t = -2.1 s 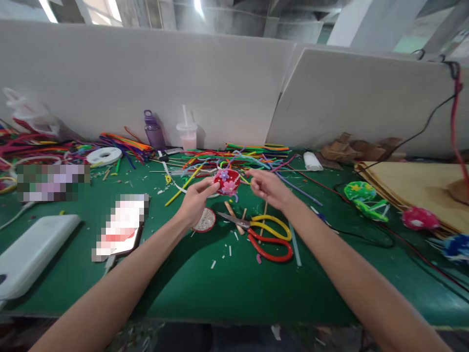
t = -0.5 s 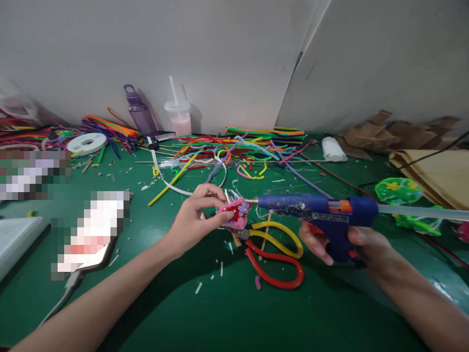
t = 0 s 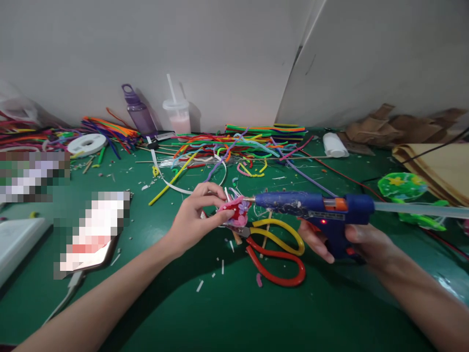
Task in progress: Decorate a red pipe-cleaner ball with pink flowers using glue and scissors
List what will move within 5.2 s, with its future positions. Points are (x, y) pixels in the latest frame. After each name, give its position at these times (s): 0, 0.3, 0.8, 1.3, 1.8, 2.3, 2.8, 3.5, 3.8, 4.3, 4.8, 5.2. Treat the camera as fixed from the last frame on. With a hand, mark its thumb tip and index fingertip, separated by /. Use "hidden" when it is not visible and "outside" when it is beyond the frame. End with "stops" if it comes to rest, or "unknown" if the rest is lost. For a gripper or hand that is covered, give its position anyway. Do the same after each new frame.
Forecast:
red pipe-cleaner ball with pink flowers: (235, 211) (235, 212) (236, 211) (229, 198) (197, 175) (196, 177) (202, 181) (218, 196) (218, 195) (218, 197) stops
blue hot glue gun: (324, 212) (322, 211) (322, 209) (309, 214) (316, 225) (328, 242) stops
left hand: (233, 212)/(232, 216) (233, 212)/(232, 215) (233, 212)/(232, 215) (224, 201)/(223, 204) (192, 176)/(193, 180) (193, 175)/(192, 180) (198, 181)/(198, 186) (214, 196)/(212, 201) (215, 195)/(213, 201) (216, 198)/(215, 200) stops
right hand: (351, 237)/(301, 231) (348, 234)/(303, 231) (345, 233)/(302, 229) (317, 223)/(305, 208) (254, 218)/(242, 209) (197, 222)/(194, 223) (204, 209)/(203, 213) (226, 182)/(223, 186) (228, 178)/(227, 183) (222, 181)/(225, 181) (222, 183)/(225, 188) (223, 183)/(226, 189)

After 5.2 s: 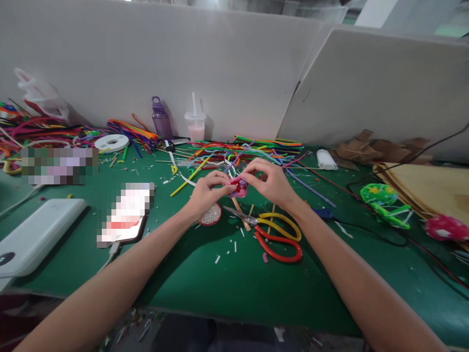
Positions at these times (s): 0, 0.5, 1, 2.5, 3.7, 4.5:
red pipe-cleaner ball with pink flowers: (237, 187) (238, 187) (230, 175) (229, 173) (237, 185) (237, 186)
left hand: (236, 187)/(235, 189) (236, 187)/(235, 190) (225, 175)/(222, 179) (225, 175)/(223, 180) (233, 184)/(233, 185) (234, 186)/(234, 187)
right hand: (242, 175)/(243, 180) (242, 176)/(242, 180) (212, 216)/(214, 219) (241, 174)/(240, 177) (242, 173)/(240, 175) (240, 177)/(242, 179)

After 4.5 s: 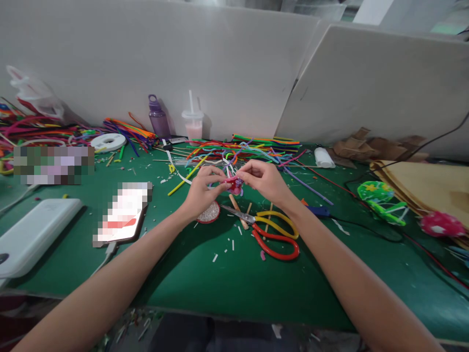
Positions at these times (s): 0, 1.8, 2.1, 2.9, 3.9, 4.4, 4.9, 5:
red pipe-cleaner ball with pink flowers: (234, 185) (227, 173) (227, 177) (238, 181) (241, 183) (241, 183) (239, 180) (236, 176)
blue hot glue gun: (315, 210) (315, 210) (302, 208) (328, 175) (320, 183) (323, 184) (325, 172) (308, 183)
left hand: (231, 184)/(231, 185) (220, 172)/(219, 173) (218, 173)/(217, 174) (228, 182)/(229, 184) (232, 184)/(234, 186) (232, 185)/(234, 186) (230, 181)/(230, 183) (227, 177)/(227, 180)
right hand: (237, 175)/(239, 178) (319, 190)/(309, 191) (308, 215)/(298, 200) (337, 191)/(304, 194) (327, 202)/(295, 200) (326, 203)/(296, 201) (319, 190)/(300, 186) (306, 198)/(298, 190)

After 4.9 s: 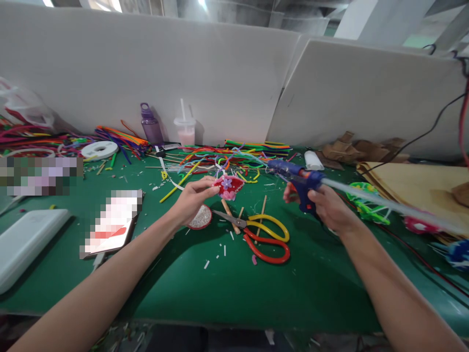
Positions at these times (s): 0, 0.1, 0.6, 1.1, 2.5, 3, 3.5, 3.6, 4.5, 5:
red pipe-cleaner ball with pink flowers: (229, 187) (225, 183) (211, 175) (205, 173) (227, 190) stops
blue hot glue gun: (299, 181) (289, 190) (310, 212) stops
left hand: (220, 188)/(220, 190) (217, 184)/(217, 187) (202, 173)/(203, 172) (196, 172)/(197, 171) (220, 190)/(220, 194) (219, 188)/(219, 193) (221, 190)/(221, 191) stops
right hand: (304, 194)/(288, 190) (294, 202)/(287, 194) (292, 206)/(282, 194) (204, 220)/(199, 224) (239, 184)/(242, 189) (267, 160)/(267, 158) (237, 182)/(238, 189) (237, 182)/(238, 189) (242, 178)/(241, 186) (240, 181)/(241, 185)

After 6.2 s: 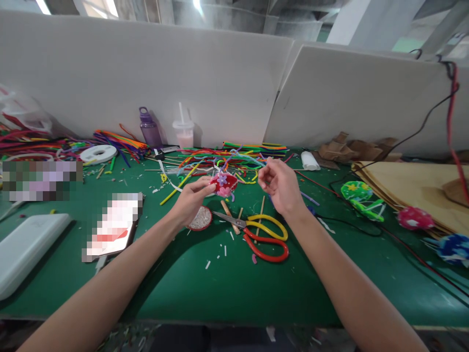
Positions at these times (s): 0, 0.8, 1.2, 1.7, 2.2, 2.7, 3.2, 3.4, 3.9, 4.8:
red pipe-cleaner ball with pink flowers: (224, 184) (221, 182) (213, 177) (212, 178) (211, 180) (223, 186) (225, 186) (230, 179) (229, 181) (241, 194)
blue hot glue gun: (311, 210) (311, 210) (311, 210) (311, 210) (311, 210) (311, 210) (311, 210) (311, 210) (311, 210) (290, 209)
left hand: (218, 185)/(218, 188) (212, 182)/(213, 183) (202, 177)/(204, 175) (202, 178)/(202, 176) (202, 181)/(204, 175) (213, 183)/(217, 180) (214, 181)/(218, 179) (214, 180)/(218, 181) (220, 189)/(219, 187) (233, 205)/(229, 202)
right hand: (265, 157)/(268, 168) (246, 171)/(253, 179) (243, 178)/(248, 183) (250, 170)/(254, 176) (257, 163)/(261, 180) (236, 183)/(236, 184) (235, 186)/(236, 189) (243, 179)/(245, 184) (239, 180)/(244, 186) (298, 215)/(288, 202)

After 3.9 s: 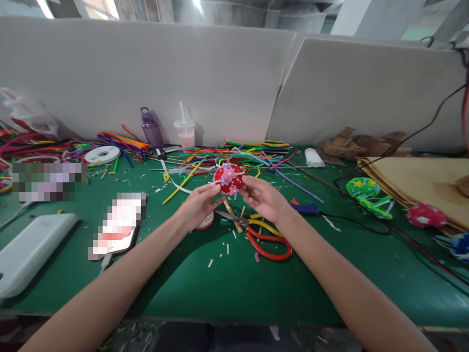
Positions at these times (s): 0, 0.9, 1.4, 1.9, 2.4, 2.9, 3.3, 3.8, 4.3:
red pipe-cleaner ball with pink flowers: (230, 179) (242, 192) (222, 174) (223, 175) (226, 176) (226, 176) (226, 176) (219, 172) (202, 160)
blue hot glue gun: (303, 208) (293, 207) (289, 200) (305, 203) (296, 203) (295, 203) (294, 202) (298, 190) (279, 205)
left hand: (221, 187)/(220, 185) (234, 203)/(230, 200) (211, 180)/(210, 182) (212, 183)/(213, 183) (216, 185)/(214, 186) (216, 185)/(214, 186) (216, 185)/(215, 186) (211, 179)/(209, 178) (197, 170)/(194, 171)
right hand: (240, 178)/(246, 184) (301, 213)/(291, 199) (296, 207)/(293, 201) (319, 218)/(287, 217) (307, 219)/(283, 213) (304, 217)/(282, 212) (302, 218)/(280, 211) (299, 202)/(287, 197) (280, 201)/(275, 191)

